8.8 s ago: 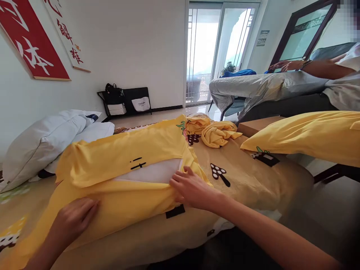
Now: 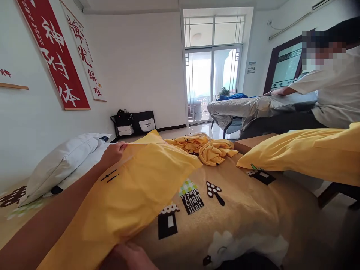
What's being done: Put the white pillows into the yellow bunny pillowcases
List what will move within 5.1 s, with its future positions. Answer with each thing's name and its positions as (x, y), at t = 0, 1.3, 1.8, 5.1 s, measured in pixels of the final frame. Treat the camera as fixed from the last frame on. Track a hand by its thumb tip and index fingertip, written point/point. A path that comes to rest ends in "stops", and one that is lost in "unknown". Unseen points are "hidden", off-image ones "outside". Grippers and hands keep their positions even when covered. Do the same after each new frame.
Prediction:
white pillow in yellow bunny pillowcase: (124, 191) (123, 199) (120, 215) (129, 201)
left hand: (127, 146)/(123, 153) (132, 185)/(129, 196) (159, 174)/(162, 170) unknown

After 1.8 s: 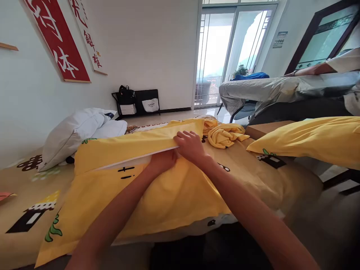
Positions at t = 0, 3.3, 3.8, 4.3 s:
white pillow in yellow bunny pillowcase: (138, 184) (142, 173) (141, 172) (142, 164)
right hand: (181, 142)/(177, 143) (178, 139)/(172, 140) (187, 135)/(187, 138) (181, 139)/(182, 141)

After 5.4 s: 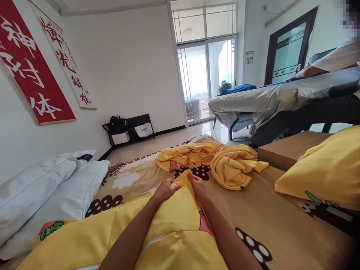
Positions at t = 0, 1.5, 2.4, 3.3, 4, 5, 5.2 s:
left hand: (180, 185)/(176, 187) (179, 192)/(175, 192) (176, 188)/(175, 190) (176, 188)/(172, 190) (176, 183)/(174, 188) (176, 179)/(174, 183) (175, 180)/(173, 183)
right hand: (186, 174)/(185, 179) (179, 183)/(182, 188) (178, 184)/(182, 187) (181, 175)/(180, 179) (180, 175)/(179, 181) (179, 183)/(180, 182) (176, 185)/(177, 184)

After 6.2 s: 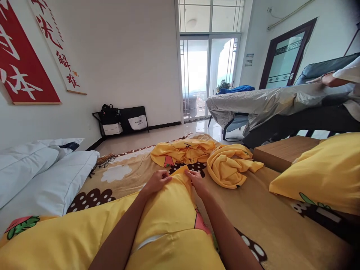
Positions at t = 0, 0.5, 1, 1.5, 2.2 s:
left hand: (173, 178)/(167, 181) (171, 174)/(165, 178) (177, 187)/(180, 186) (177, 188)/(178, 190) (175, 187)/(174, 187)

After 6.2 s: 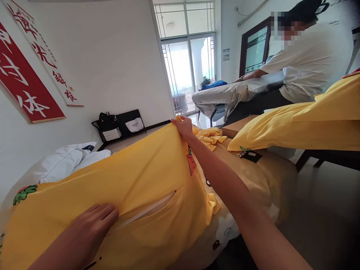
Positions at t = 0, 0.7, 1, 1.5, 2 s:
white pillow in yellow bunny pillowcase: (115, 206) (113, 206) (118, 207) (110, 200) (116, 213)
left hand: (102, 226)/(112, 231) (98, 222)/(109, 225) (117, 201)/(116, 210) (118, 194)/(113, 204) (123, 188)/(120, 188)
right hand: (171, 118)/(175, 122) (164, 122)/(164, 129) (183, 175)/(178, 174) (162, 171)/(157, 164) (170, 206)/(161, 183)

